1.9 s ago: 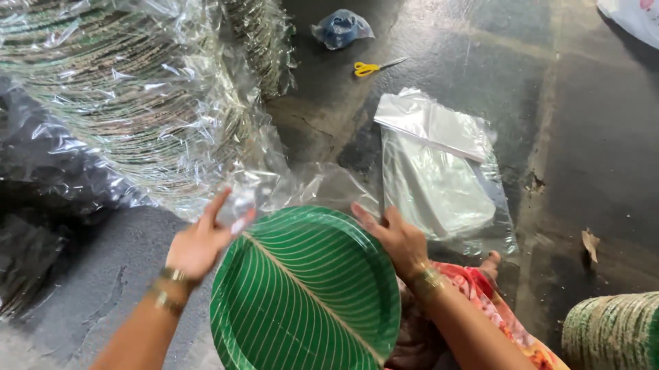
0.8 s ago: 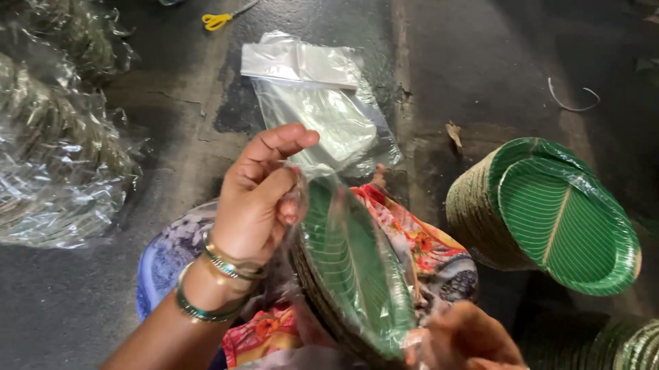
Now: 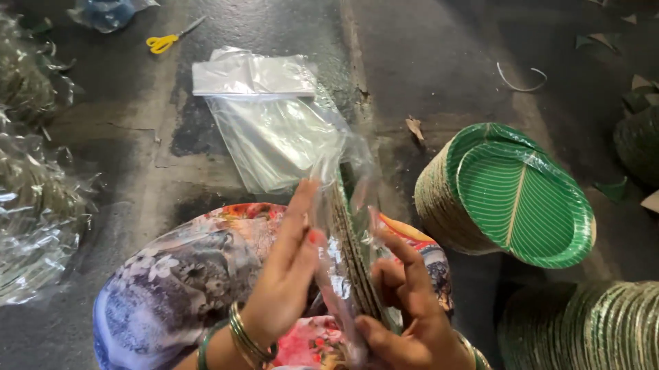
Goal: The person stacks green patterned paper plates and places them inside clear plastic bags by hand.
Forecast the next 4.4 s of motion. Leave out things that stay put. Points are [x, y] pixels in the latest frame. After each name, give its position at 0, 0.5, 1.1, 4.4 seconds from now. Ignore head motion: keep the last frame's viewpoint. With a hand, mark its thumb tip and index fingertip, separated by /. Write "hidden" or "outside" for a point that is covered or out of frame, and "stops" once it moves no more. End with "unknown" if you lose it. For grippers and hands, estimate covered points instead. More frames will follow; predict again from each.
stack of green leaf-patterned paper plates: [353, 252] [370, 258] [371, 259] hidden
clear plastic bag: [348, 236] [370, 238] [369, 238] hidden
stack of green leaf-patterned paper plates: [523, 203] [523, 203] [523, 203] [552, 226]
left hand: [307, 232]/[300, 180] [365, 325]/[343, 197] [358, 297]/[339, 194] [236, 276]/[244, 260]
right hand: [363, 325]/[382, 233] [389, 321]/[413, 233] [399, 299]/[398, 275] [504, 251]/[514, 231]

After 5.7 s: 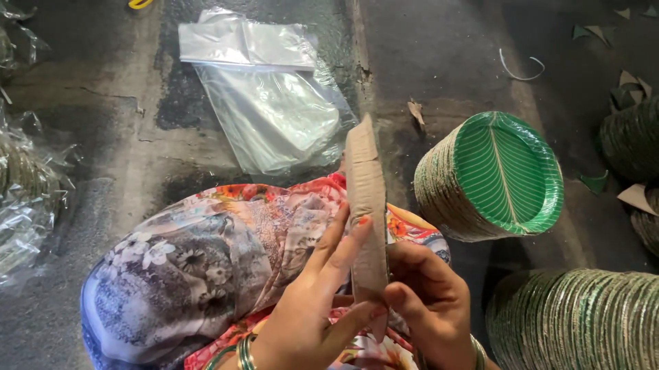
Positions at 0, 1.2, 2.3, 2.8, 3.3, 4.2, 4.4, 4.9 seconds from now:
stack of green leaf-patterned paper plates: [367, 221] [285, 187] [292, 232] [294, 236] [303, 228] [383, 255] [383, 255] [391, 258]
stack of green leaf-patterned paper plates: hidden [570, 284] [473, 335] [473, 335] hidden hidden hidden hidden
small bunch of green paper plates: [507, 172] [507, 172] [513, 170] [514, 176] [342, 213] hidden hidden hidden
left hand: [375, 307]/[367, 223] [219, 209]/[212, 177] [241, 232]/[237, 199] [241, 238]/[239, 206] [261, 249]/[267, 187] [369, 341]/[368, 269] [363, 339]/[357, 267] [358, 340]/[352, 266]
right hand: [397, 290]/[387, 252] [580, 301]/[562, 275] [483, 204]/[491, 192] [489, 206]/[503, 187] [423, 300]/[443, 292] [412, 273]/[443, 269] [414, 264]/[432, 261] [416, 266]/[455, 268]

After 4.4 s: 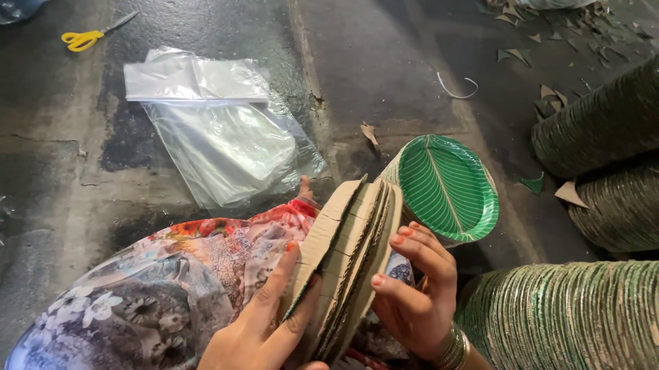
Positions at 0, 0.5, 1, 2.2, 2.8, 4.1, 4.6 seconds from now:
stack of green leaf-patterned paper plates: [340, 272] [347, 274] [348, 273] [68, 347] stops
clear plastic bag: hidden hidden hidden [181, 150] [232, 121] [225, 116] [279, 124]
left hand: [325, 359]/[314, 287] [321, 362]/[309, 287] [301, 334]/[326, 298] [43, 244]/outside [164, 149]/[155, 138] [256, 191]/[254, 191] [249, 170]/[251, 167]
right hand: [367, 277]/[378, 271] [365, 278]/[397, 275] [354, 289]/[375, 268] [262, 221]/[257, 199] [231, 201]/[231, 181] [289, 165]/[292, 162] [288, 174]/[292, 155]

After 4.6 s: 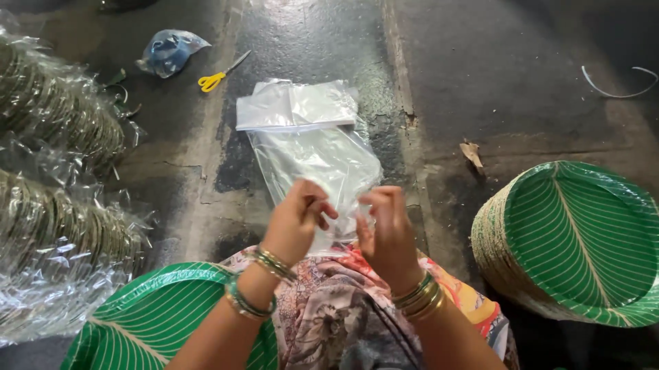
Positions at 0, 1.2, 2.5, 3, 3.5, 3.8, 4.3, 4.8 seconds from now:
stack of green leaf-patterned paper plates: [165, 334] [165, 334] [338, 239] hidden hidden hidden hidden hidden
stack of green leaf-patterned paper plates: hidden hidden hidden hidden hidden outside [417, 325] [355, 292]
small bunch of green paper plates: hidden hidden hidden hidden [562, 241] [562, 241] [562, 241] [575, 223]
clear plastic bag: [327, 195] [171, 233] [304, 259] hidden hidden hidden hidden hidden
left hand: [324, 203]/[326, 201] [97, 260]/[126, 210] [285, 277]/[275, 252] unknown
right hand: [360, 213]/[363, 195] [282, 221]/[246, 203] unknown

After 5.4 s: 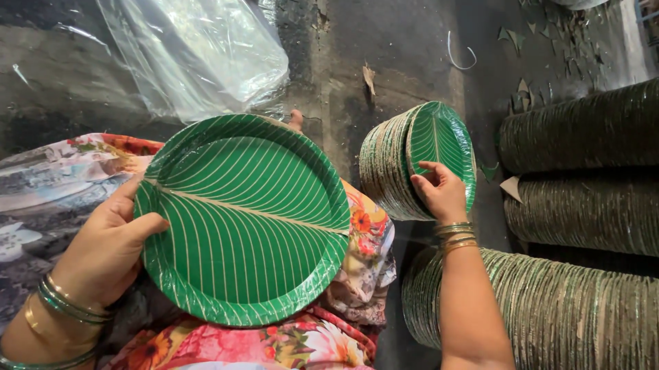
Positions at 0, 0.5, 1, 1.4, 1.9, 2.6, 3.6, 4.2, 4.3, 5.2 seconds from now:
stack of green leaf-patterned paper plates: [243, 220] [248, 220] [242, 226] [227, 236] [316, 230] [336, 269] [329, 249] outside outside outside
small bunch of green paper plates: [441, 157] [445, 161] [451, 160] [294, 194] hidden hidden hidden hidden hidden hidden
clear plastic bag: hidden hidden hidden hidden hidden hidden hidden [159, 48] [159, 48] [174, 26]
left hand: [168, 221]/[182, 174] [175, 220]/[190, 174] [165, 225]/[163, 160] [158, 248]/[162, 174] [213, 315]/[271, 233] [294, 368]/[299, 262] [242, 325]/[285, 249] outside outside [182, 89]/[181, 67]
right hand: [416, 178]/[421, 166] [410, 178]/[422, 164] [431, 174]/[444, 154] [361, 287]/[371, 274] unknown

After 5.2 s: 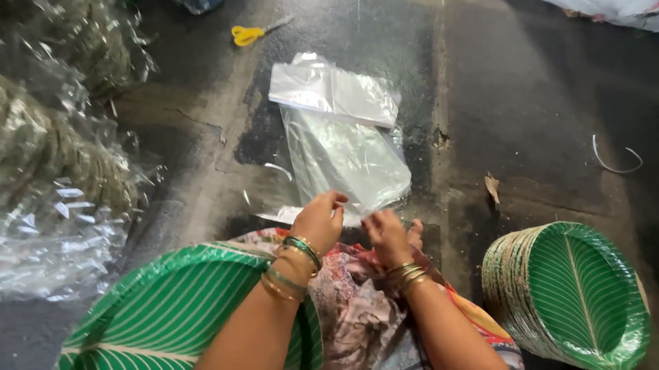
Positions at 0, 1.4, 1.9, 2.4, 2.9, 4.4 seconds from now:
clear plastic bag: [345, 170] [366, 214] [368, 217] [366, 221] [322, 213] [160, 277]
left hand: [343, 211]/[345, 196] [375, 249]/[373, 246] [365, 233]/[361, 229] [363, 233]/[371, 194] [214, 159]/[214, 150] outside
right hand: [363, 226]/[368, 226] [416, 230]/[415, 230] [394, 247]/[403, 224] [427, 257]/[418, 238] [440, 250]/[434, 215] [269, 238]/[257, 227]

